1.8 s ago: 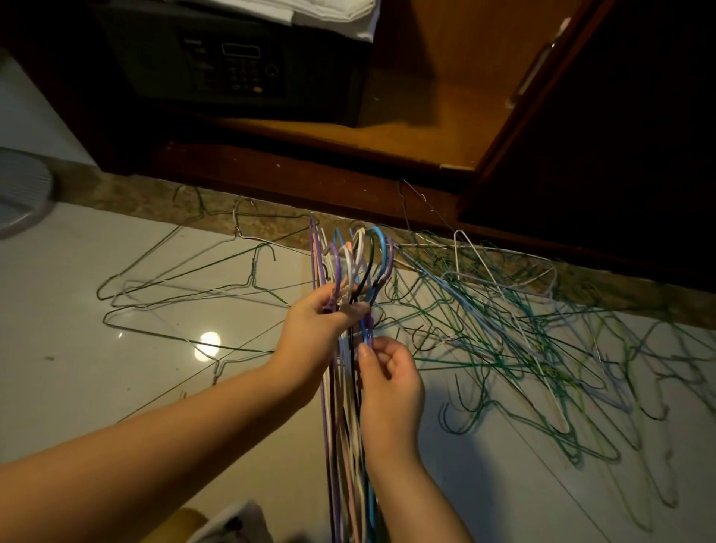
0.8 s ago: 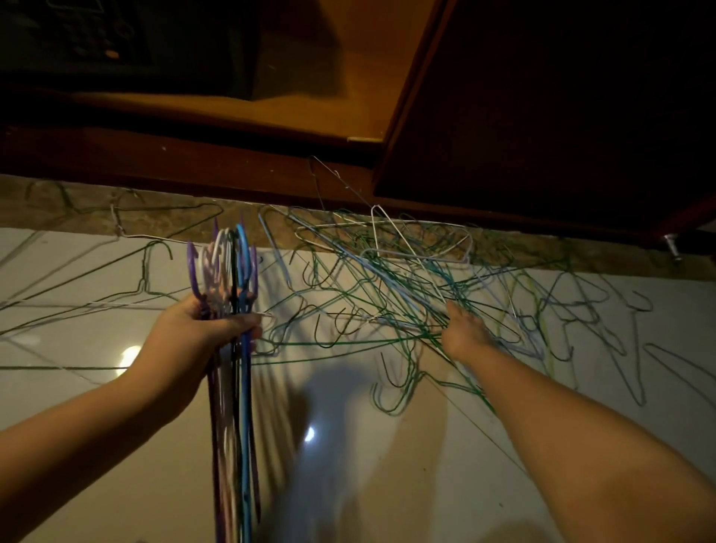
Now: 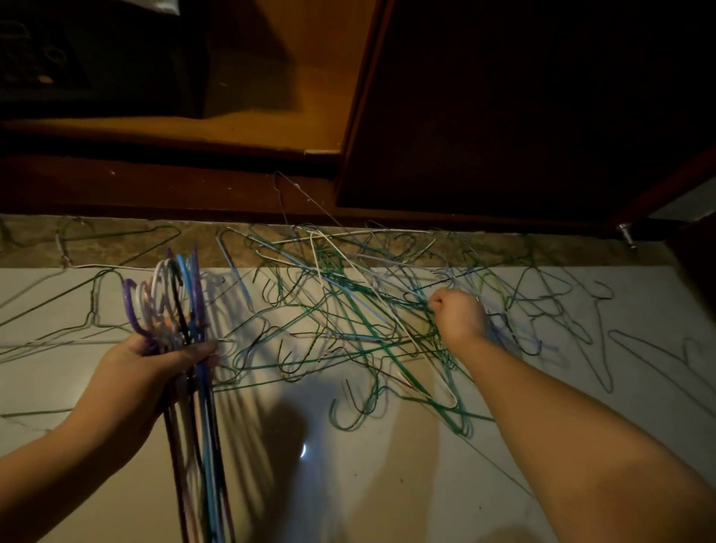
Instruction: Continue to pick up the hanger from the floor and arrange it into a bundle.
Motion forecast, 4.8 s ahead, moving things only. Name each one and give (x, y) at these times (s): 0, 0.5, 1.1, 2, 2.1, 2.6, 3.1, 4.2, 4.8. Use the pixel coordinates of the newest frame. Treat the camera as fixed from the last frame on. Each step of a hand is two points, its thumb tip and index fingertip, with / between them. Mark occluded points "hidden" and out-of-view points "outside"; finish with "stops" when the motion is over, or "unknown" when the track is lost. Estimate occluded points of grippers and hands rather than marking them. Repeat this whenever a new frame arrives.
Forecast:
bundle of colored hangers: (190, 409) (193, 389) (205, 322) (232, 352) (223, 361) (203, 407) (211, 413) (293, 359) (303, 312)
pale lavender hanger: (453, 305) (432, 296) (360, 258) (426, 298) (429, 302) (401, 343) (403, 354) (493, 333) (586, 181)
left hand: (209, 347)/(210, 327) (210, 339)/(213, 321) (223, 273)/(227, 262) (228, 285)/(231, 275) (223, 291)/(225, 282) (204, 318)/(193, 295) (213, 327)/(212, 310) (300, 261)/(302, 247) (280, 126)/(261, 114)
right hand: (438, 299)/(433, 308) (407, 288)/(406, 293) (368, 280)/(376, 264) (431, 309)/(434, 294) (441, 311)/(435, 304) (425, 374)/(429, 362) (408, 361)/(400, 341) (432, 283)/(418, 288) (443, 96)/(422, 96)

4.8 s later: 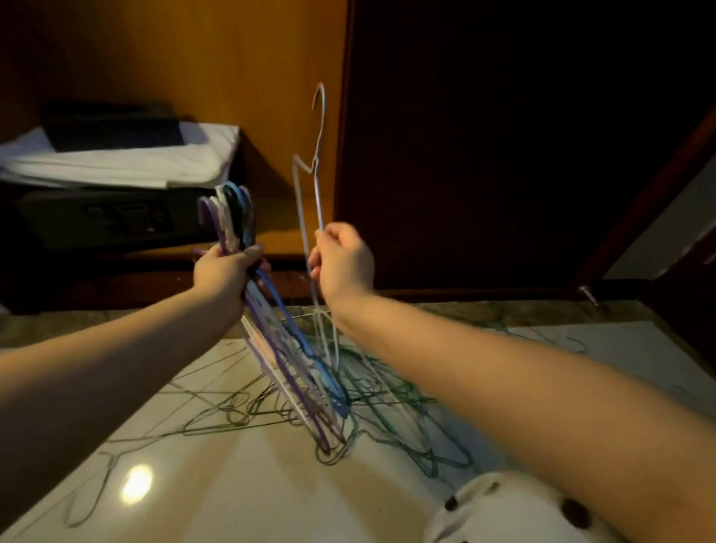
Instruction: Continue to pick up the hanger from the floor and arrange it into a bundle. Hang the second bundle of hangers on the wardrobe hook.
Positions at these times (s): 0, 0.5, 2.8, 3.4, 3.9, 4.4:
bundle of colored hangers: (274, 330) (214, 250) hidden hidden hidden hidden
pale lavender hanger: (318, 252) (239, 240) hidden hidden hidden hidden
left hand: (262, 243)/(254, 239) (213, 207)/(209, 202) unknown
right hand: (322, 226)/(313, 227) (239, 238)/(233, 239) unknown

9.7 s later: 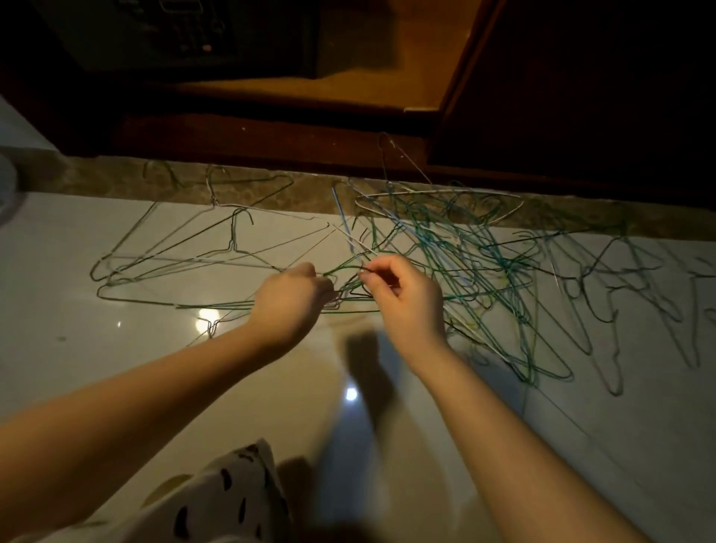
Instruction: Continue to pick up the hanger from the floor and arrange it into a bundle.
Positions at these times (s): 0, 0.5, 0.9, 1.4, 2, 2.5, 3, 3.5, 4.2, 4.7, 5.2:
dark green wire hanger: (319, 293) (304, 300) (300, 299) (299, 296) (298, 299) (298, 303) (279, 297) (290, 301) (314, 305) (297, 293) (263, 300)
black wire hanger: hidden (393, 293) (423, 289) (424, 279) (397, 277) stops
left hand: (338, 285)/(330, 284) (311, 293)/(316, 292) (317, 291)/(319, 296) (312, 285)/(317, 290) (307, 286)/(314, 292) (316, 296)/(317, 302) (300, 299)/(312, 299) (308, 285)/(310, 291) (326, 275)/(330, 278) (307, 286)/(319, 289) (284, 271)/(287, 280)
right hand: (360, 271)/(362, 265) (375, 298)/(369, 291) (429, 266)/(421, 264) (434, 246)/(428, 249) (417, 303)/(412, 309) (392, 304)/(398, 296) (416, 319)/(426, 309) (435, 317)/(437, 324) (445, 350)/(442, 345) (461, 341)/(459, 337) (335, 305)/(323, 306)

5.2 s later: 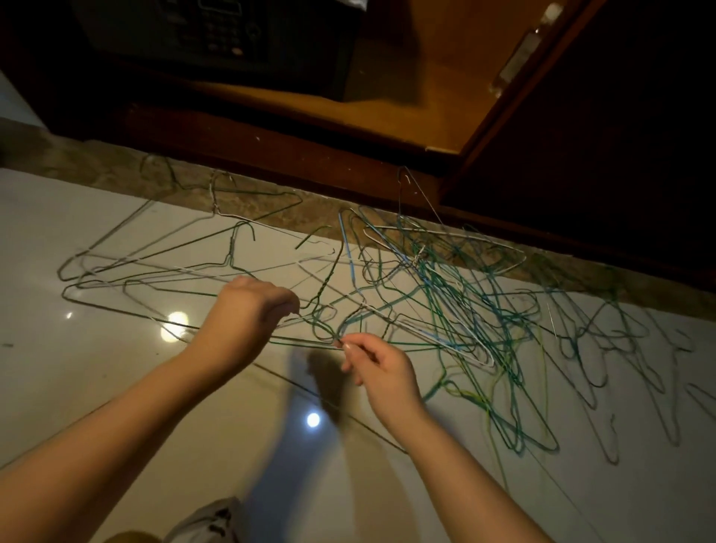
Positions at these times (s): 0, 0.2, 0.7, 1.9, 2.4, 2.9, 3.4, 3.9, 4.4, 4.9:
dark green wire hanger: (274, 341) (261, 306) (270, 282) (284, 329) (254, 343) (263, 344) (259, 332) (282, 336) (309, 336) (339, 316)
white wire hanger: (394, 320) (394, 320) (394, 320) (358, 342) (356, 377) (362, 368) (411, 320) (380, 324) (343, 340) (357, 308)
black wire hanger: (396, 320) (396, 320) (396, 320) (369, 352) (357, 359) stops
left hand: (295, 305)/(293, 313) (286, 287)/(282, 269) (305, 256)/(311, 250) (300, 290)/(310, 292) (276, 306)/(286, 307) (284, 304)/(294, 306) (278, 289)/(286, 288) (271, 282)/(285, 282) (326, 282)/(327, 262) (381, 248)/(382, 235)
right hand: (343, 347)/(333, 349) (320, 327)/(307, 331) (318, 292)/(305, 291) (380, 362)/(375, 358) (413, 357)/(425, 349) (430, 344)/(425, 342) (443, 285)/(434, 290) (395, 271)/(389, 273) (332, 305)/(331, 290) (360, 298)/(358, 251)

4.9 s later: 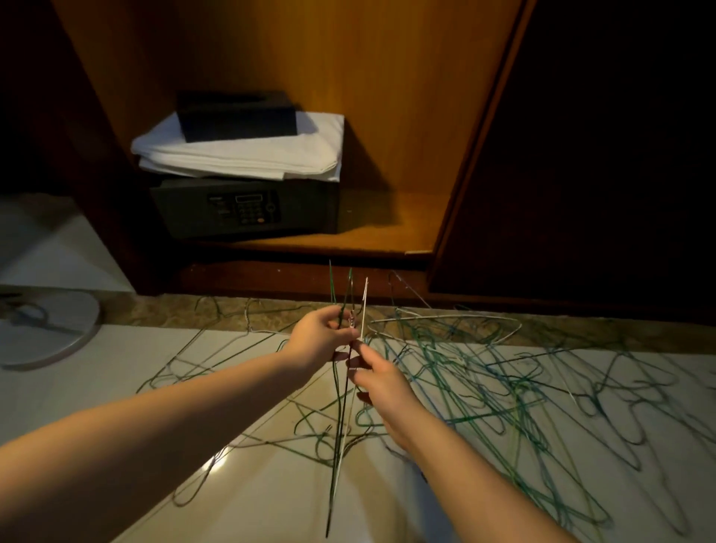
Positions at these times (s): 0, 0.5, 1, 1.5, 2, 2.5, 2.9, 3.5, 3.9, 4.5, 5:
dark green wire hanger: (337, 386) (350, 392) (350, 387) (332, 364) (335, 424) (337, 407) (352, 400) (298, 414) (285, 423) (231, 395) (251, 377)
white wire hanger: (352, 381) (363, 392) (362, 387) (333, 364) (340, 424) (338, 407) (355, 403) (298, 417) (289, 423) (241, 392) (248, 368)
green wire hanger: hidden (434, 386) (425, 381) (437, 381) (349, 428) (340, 407) (357, 400) (304, 416) (289, 425) (235, 398) (253, 377)
black wire hanger: (374, 440) (374, 440) (374, 440) (374, 440) (374, 440) (374, 440) (374, 440) (374, 439) (384, 429) (368, 414) (364, 408)
left hand: (359, 330)/(359, 321) (359, 318)/(368, 324) (352, 324)/(358, 317) (334, 323)/(342, 313) (332, 381)/(332, 368) (341, 359)/(349, 345) (359, 355)/(366, 346) (305, 367)/(314, 353) (293, 377)/(300, 361) (248, 354)/(256, 347) (283, 415)/(291, 377)
right hand: (350, 369)/(346, 336) (402, 406)/(411, 379) (398, 372)/(398, 372) (410, 356)/(409, 362) (340, 366)/(342, 371) (361, 355)/(355, 352) (428, 408)/(433, 397) (379, 426)/(382, 433) (394, 412)/(402, 422) (384, 399)/(389, 410) (380, 393)/(383, 407)

